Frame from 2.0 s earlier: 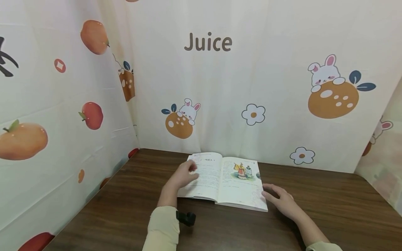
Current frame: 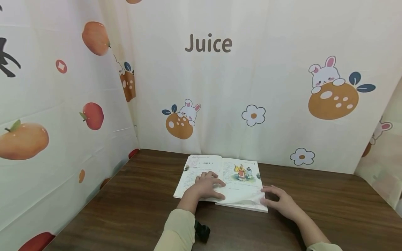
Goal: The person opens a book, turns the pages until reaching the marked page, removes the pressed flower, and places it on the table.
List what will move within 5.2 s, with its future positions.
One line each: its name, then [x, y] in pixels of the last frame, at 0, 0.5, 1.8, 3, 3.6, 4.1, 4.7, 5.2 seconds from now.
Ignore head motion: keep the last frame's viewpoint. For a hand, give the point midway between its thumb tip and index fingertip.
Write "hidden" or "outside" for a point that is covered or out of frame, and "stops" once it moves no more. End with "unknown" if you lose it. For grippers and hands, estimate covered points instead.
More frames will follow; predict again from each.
left hand: [226, 193] [241, 193] [246, 186] [213, 163] [184, 175] [177, 193] [183, 187] [220, 185]
right hand: [262, 197] [262, 194] [268, 184] [268, 185] [265, 189] [262, 194] [262, 194] unknown

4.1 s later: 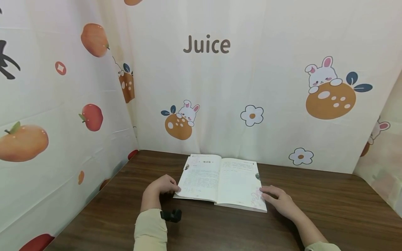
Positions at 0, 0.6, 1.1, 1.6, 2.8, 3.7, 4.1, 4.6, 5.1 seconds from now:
left hand: [176, 193] [182, 188] [220, 185] [222, 191] [233, 197] [230, 179] [225, 171] [215, 163] [190, 168]

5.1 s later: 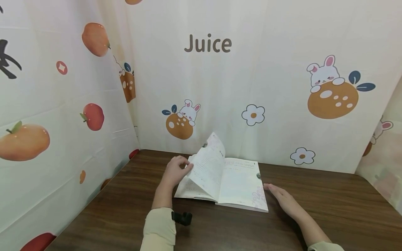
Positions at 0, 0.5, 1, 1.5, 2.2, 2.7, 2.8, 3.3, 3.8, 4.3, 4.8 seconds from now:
left hand: [191, 168] [181, 188] [189, 180] [219, 180] [220, 184] [227, 193] [227, 192] [231, 190] [249, 200] [243, 183] [235, 169]

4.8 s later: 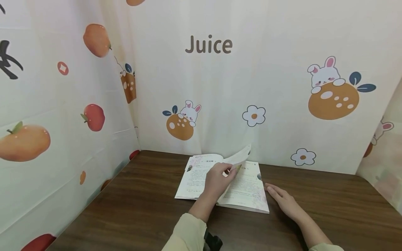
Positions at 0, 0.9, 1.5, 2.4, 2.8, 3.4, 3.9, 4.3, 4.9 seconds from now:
left hand: [235, 170] [202, 167] [181, 184] [181, 191] [214, 177] [221, 185] [222, 187] [239, 194] [243, 204]

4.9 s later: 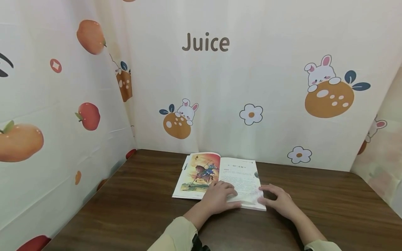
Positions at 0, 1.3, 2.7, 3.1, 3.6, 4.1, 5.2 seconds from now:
left hand: [240, 202] [193, 167] [178, 192] [184, 186] [214, 182] [217, 186] [229, 197]
right hand: [260, 195] [264, 186] unknown

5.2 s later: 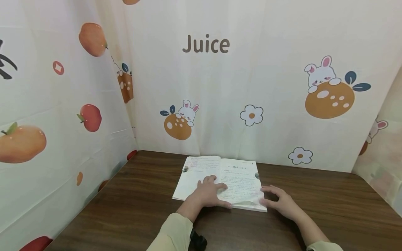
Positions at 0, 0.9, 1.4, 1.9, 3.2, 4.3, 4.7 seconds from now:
left hand: [230, 198] [234, 189] [226, 177] [209, 166] [179, 192] [216, 190] [220, 194]
right hand: [262, 197] [267, 184] [267, 185] [266, 187] [264, 190] [263, 192] [263, 198]

